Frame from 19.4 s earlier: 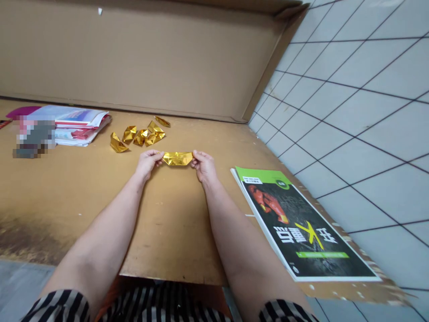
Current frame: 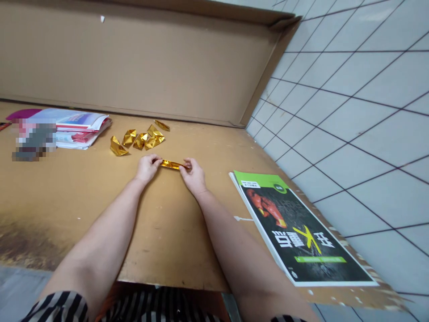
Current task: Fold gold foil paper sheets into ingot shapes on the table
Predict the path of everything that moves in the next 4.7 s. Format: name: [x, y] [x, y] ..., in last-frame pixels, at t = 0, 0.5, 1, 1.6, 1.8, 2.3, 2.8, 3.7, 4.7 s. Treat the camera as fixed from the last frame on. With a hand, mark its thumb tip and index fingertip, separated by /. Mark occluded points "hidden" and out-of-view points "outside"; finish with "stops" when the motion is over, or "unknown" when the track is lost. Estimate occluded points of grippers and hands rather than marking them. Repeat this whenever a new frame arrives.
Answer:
gold foil paper ingot: [172, 165] [172, 166] [171, 167] [171, 166] [173, 167] [173, 168] [173, 168] [176, 166] [167, 173]
left hand: [161, 160]/[162, 162] [161, 163]/[160, 164] [162, 163]/[161, 164] [161, 163]/[163, 164] [161, 164]/[164, 164] [160, 165]/[162, 167] [170, 174]/[171, 164] [167, 163]/[163, 167] [169, 171]/[166, 165]
right hand: [178, 166]/[179, 161] [180, 167]/[174, 164] [180, 166]/[174, 164] [180, 165]/[176, 166] [182, 165]/[178, 167] [182, 167]/[177, 167] [181, 168]/[178, 169] [184, 159]/[184, 165] [171, 174]/[165, 173]

